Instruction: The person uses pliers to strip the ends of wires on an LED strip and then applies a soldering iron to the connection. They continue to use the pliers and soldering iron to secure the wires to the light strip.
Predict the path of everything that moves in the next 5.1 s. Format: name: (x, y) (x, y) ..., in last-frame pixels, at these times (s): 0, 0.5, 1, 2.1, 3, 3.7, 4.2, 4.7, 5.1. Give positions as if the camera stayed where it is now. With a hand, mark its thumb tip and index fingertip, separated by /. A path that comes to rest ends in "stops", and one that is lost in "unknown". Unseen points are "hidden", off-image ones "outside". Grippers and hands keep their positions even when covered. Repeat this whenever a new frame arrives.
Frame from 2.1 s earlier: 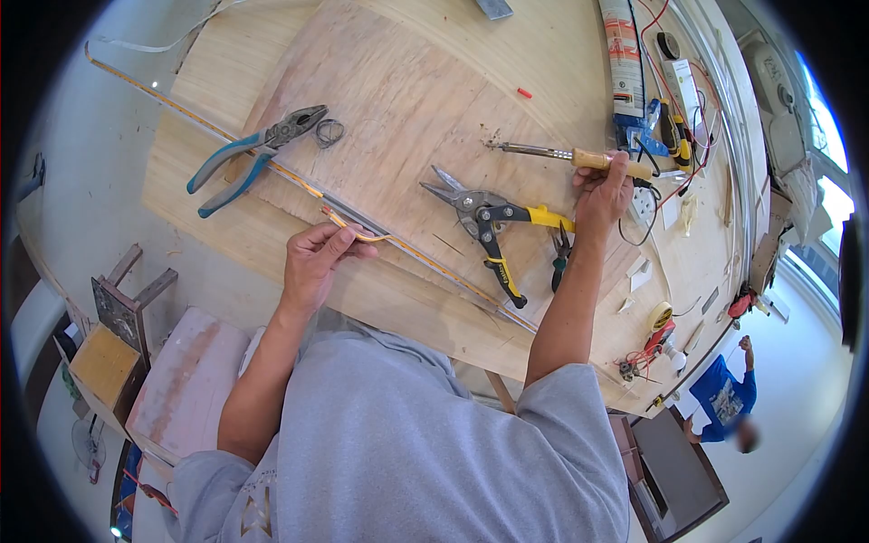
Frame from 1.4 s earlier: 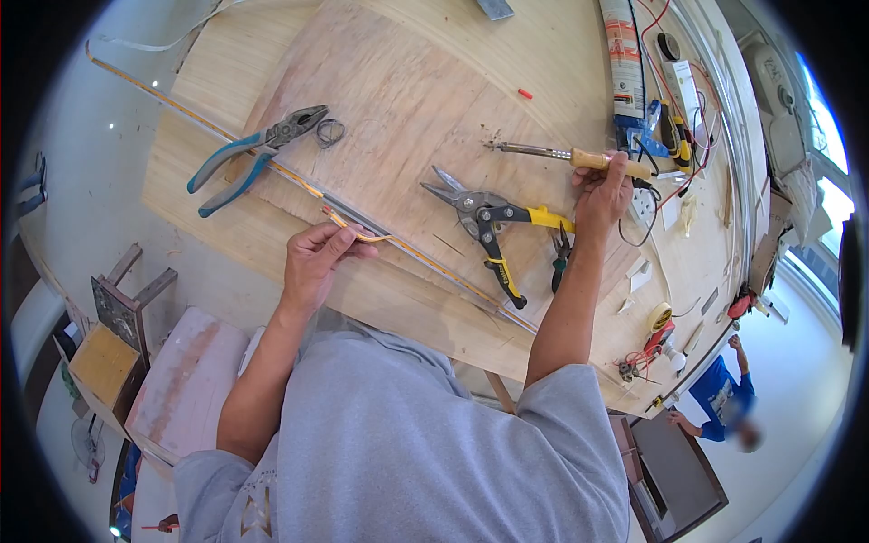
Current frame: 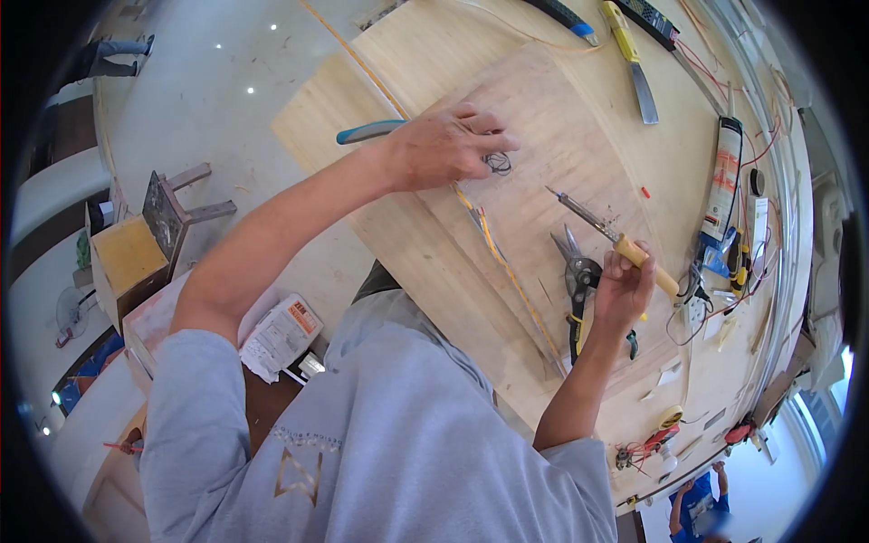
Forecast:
soldering iron with wooden handle: (619, 242) (598, 225) (589, 222) (573, 210) stops
coil of solder wire: (498, 163) (515, 152) (474, 189) stops
left hand: (470, 171)/(487, 169) (495, 162)/(511, 167) (455, 175)/(461, 172) (457, 187)/(458, 179) (459, 189)/(459, 180) (456, 191)/(449, 185) (459, 189)/(456, 180) unknown
right hand: (657, 261)/(638, 244) (634, 232)/(614, 225) (625, 215)/(610, 215) (608, 197)/(592, 203) stops

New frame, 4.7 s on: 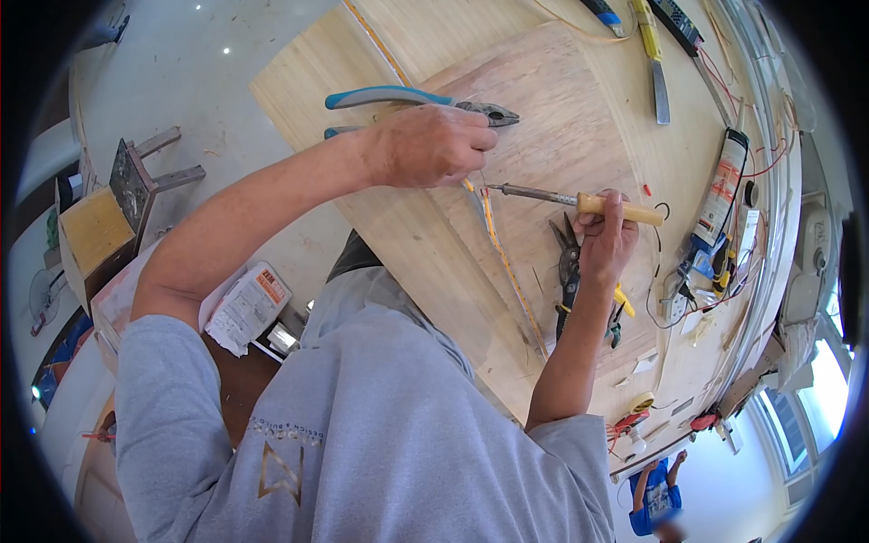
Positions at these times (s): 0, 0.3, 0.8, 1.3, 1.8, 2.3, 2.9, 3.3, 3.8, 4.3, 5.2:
soldering iron with wooden handle: (580, 202) (580, 201) (581, 202) (580, 203) (580, 203) (580, 203) (580, 202) (580, 202) (585, 201) (632, 194) (635, 222)
coil of solder wire: (482, 173) (482, 173) (482, 174) (483, 174) (483, 174) (483, 175) (482, 175) (482, 174) (529, 192) (580, 216) (425, 184)
right hand: (617, 193)/(600, 195) (617, 193)/(600, 195) (617, 194)/(600, 195) (618, 194)/(600, 196) (617, 194)/(600, 196) (618, 194)/(601, 195) (617, 194)/(601, 195) (617, 194)/(601, 196) (623, 196)/(604, 195) (605, 227)/(638, 216) (685, 244)/(657, 208)

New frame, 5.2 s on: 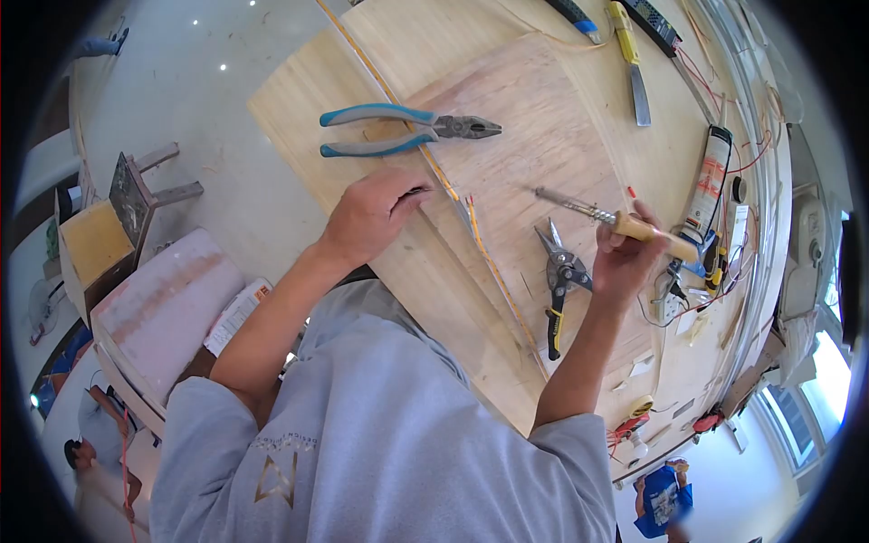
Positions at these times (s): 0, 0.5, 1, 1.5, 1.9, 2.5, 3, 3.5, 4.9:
soldering iron with wooden handle: (616, 221) (568, 202) (593, 205) (593, 209) (603, 211) (596, 208) (596, 210) (595, 209) (560, 195)
blue-handled pliers: (426, 128) (426, 128) (430, 113) (416, 81) (415, 74) (414, 75) (422, 92) stops
coil of solder wire: (411, 194) (437, 184) (480, 163) (485, 149) (452, 142) (399, 135) (334, 104) hidden (433, 209)
left hand: (422, 196)/(424, 184) (439, 185)/(443, 174) (460, 151)/(467, 152) (475, 144)/(483, 140) (423, 128)/(423, 119) (404, 134)/(404, 125) (350, 115)/(354, 113) (382, 149)/(386, 144) (440, 205)/(441, 196)
right hand: (668, 239)/(638, 206) (609, 197)/(583, 194) (631, 200)/(607, 199) (632, 205)/(607, 202) (641, 214)/(616, 205) (635, 210)/(609, 200) (635, 212)/(608, 200) (633, 210)/(606, 199) (599, 181)/(574, 185)

